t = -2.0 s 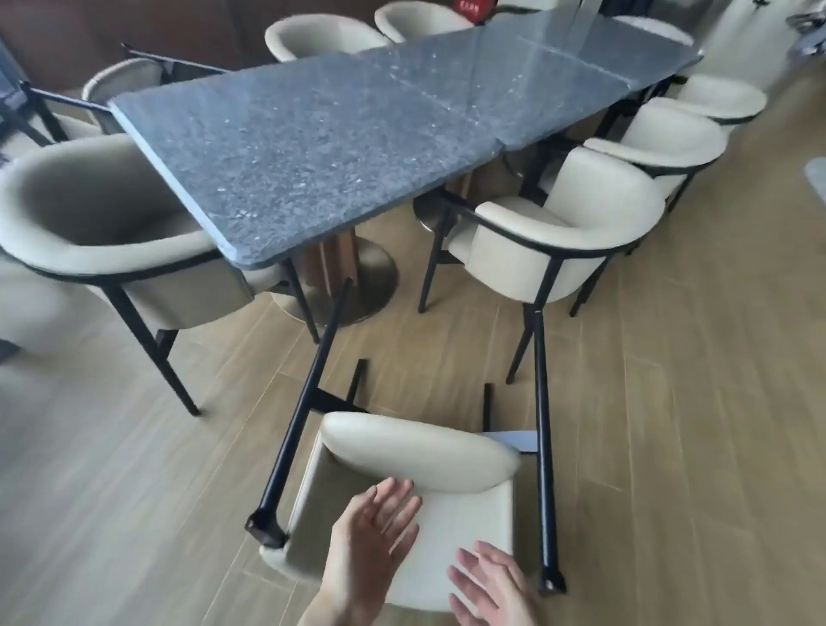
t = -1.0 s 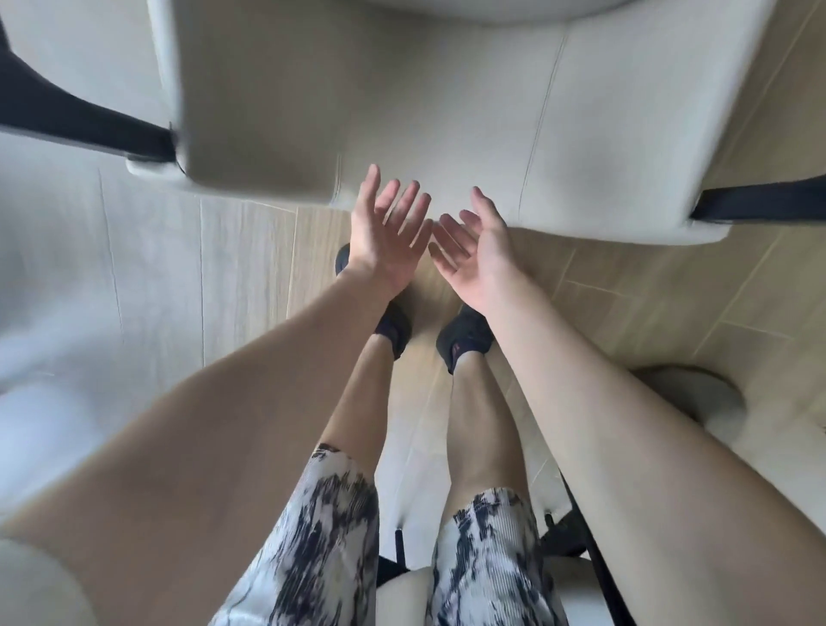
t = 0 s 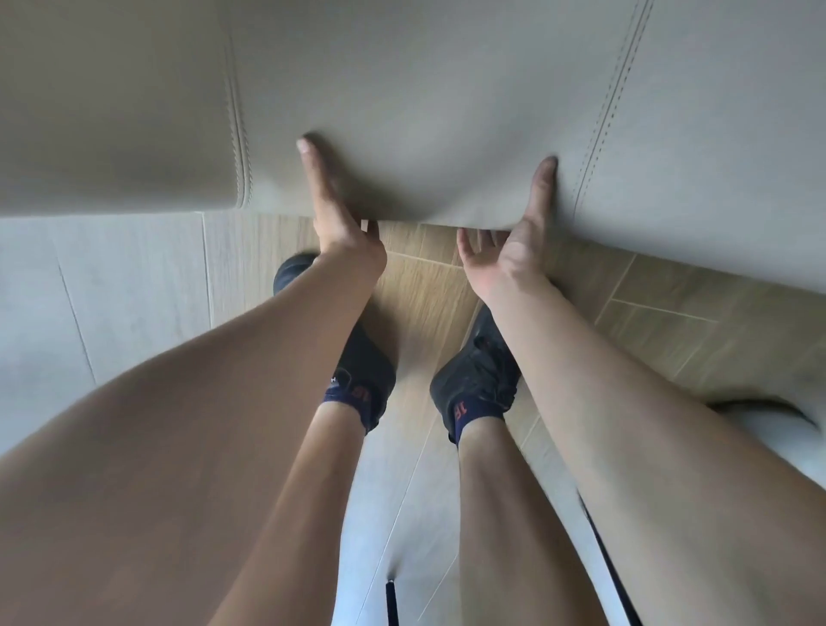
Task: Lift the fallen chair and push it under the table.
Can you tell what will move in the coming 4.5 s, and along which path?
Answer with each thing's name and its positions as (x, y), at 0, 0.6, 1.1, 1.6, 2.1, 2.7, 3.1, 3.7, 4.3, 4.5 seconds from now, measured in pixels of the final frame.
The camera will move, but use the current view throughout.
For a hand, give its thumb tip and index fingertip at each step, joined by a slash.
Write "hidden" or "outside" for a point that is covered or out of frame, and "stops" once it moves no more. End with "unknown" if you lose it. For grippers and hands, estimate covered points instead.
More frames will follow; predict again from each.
beige armchair with black frame: (426, 90) outside hidden hidden hidden hidden hidden hidden hidden hidden
left hand: (314, 133)/(334, 172) (303, 145)/(321, 162) (131, 114)/(187, 119) unknown
right hand: (539, 153)/(505, 180) (545, 149)/(513, 171) (583, 117)/(507, 205) unknown

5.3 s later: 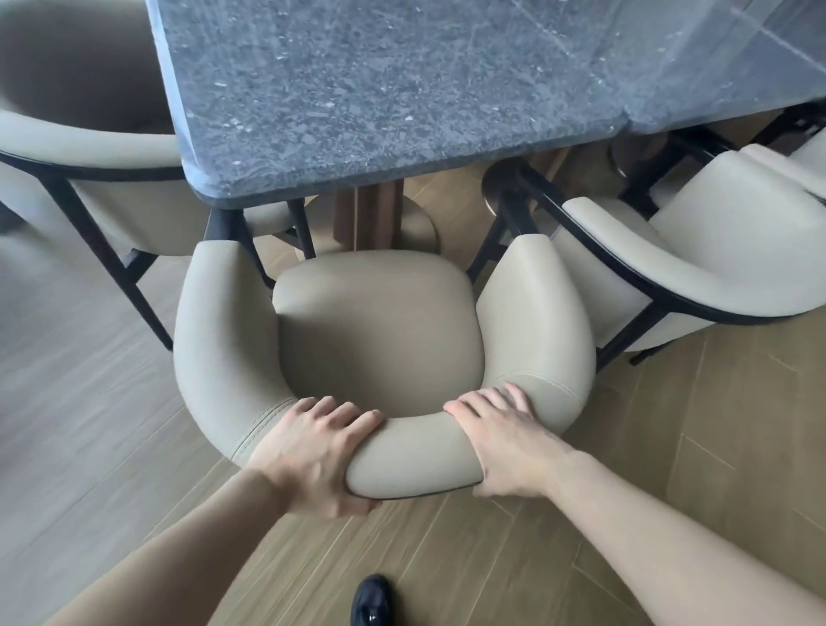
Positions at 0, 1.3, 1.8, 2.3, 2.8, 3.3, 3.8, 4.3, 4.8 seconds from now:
beige armchair with black frame: (381, 355) (394, 333) (389, 341) (393, 330) (389, 329) (389, 341) (390, 322) (402, 333) (402, 336)
left hand: (376, 507)/(374, 429) (524, 485)/(483, 420) (516, 506)/(479, 435) (514, 506)/(476, 434) (504, 508)/(473, 433) (499, 507)/(466, 426) (487, 472)/(453, 405) (488, 450)/(462, 402) (548, 403)/(503, 304)
right hand: (475, 486)/(446, 411) (580, 454)/(544, 393) (580, 471)/(543, 404) (576, 472)/(549, 408) (570, 475)/(541, 408) (569, 487)/(528, 392) (551, 459)/(513, 365) (556, 445)/(522, 391) (588, 351)/(528, 322)

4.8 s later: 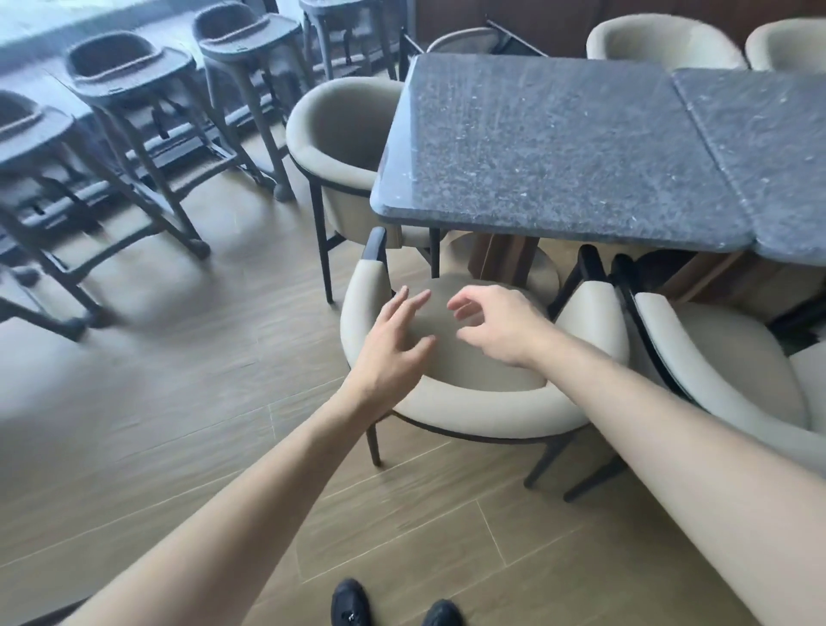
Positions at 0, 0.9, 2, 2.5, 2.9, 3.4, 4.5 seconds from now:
left hand: (428, 337)/(431, 288) outside outside outside outside outside outside
right hand: (464, 328)/(448, 307) (42, 33)/(36, 15) outside outside outside outside outside

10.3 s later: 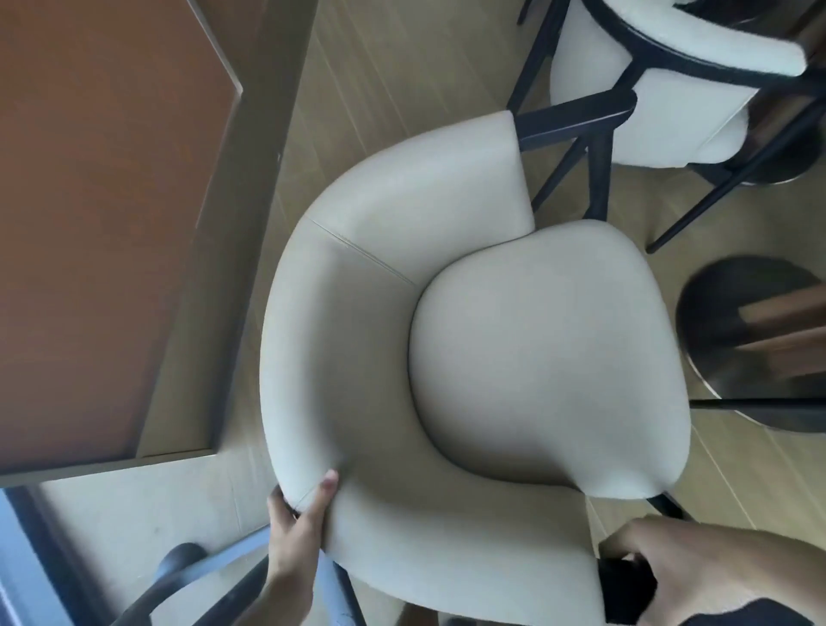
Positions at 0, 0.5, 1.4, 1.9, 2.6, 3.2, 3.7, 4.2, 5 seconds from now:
beige armchair with black frame: (484, 368) (619, 362) (710, 318) (717, 304) (690, 277) (657, 259) (638, 246) (674, 201) (671, 193)
left hand: (356, 456)/(302, 428) (521, 364)/(516, 312) (631, 321)/(615, 284) (545, 279)/(627, 281) (537, 271)/(594, 274) (544, 277)/(617, 270) (545, 271)/(629, 274) (576, 214)/(662, 221) (579, 203)/(653, 213)

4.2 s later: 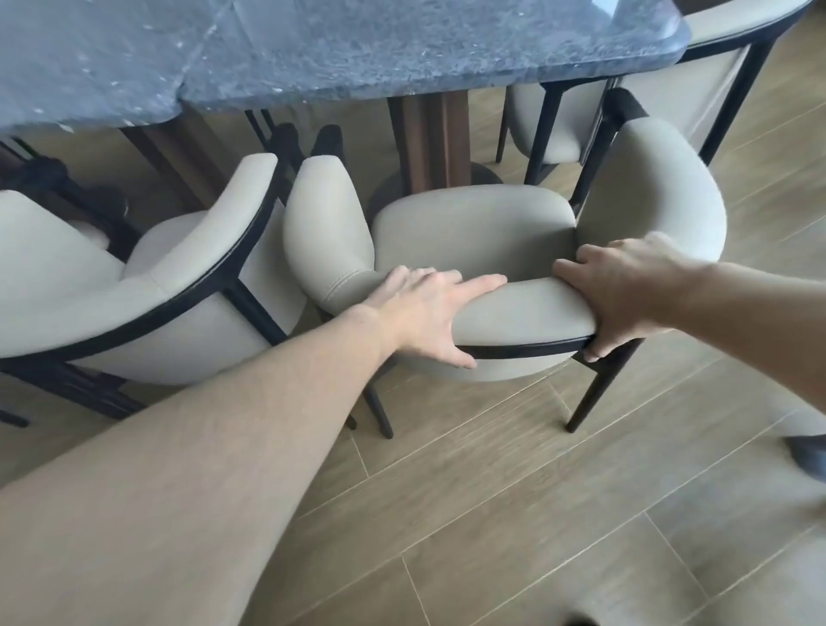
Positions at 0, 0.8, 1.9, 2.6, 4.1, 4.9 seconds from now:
left hand: (479, 357)/(500, 264) (468, 353)/(474, 273) (496, 360)/(501, 281) (474, 354)/(436, 282) unknown
right hand: (587, 370)/(568, 292) (565, 366)/(552, 295) (598, 373)/(581, 300) (582, 363)/(564, 288) unknown

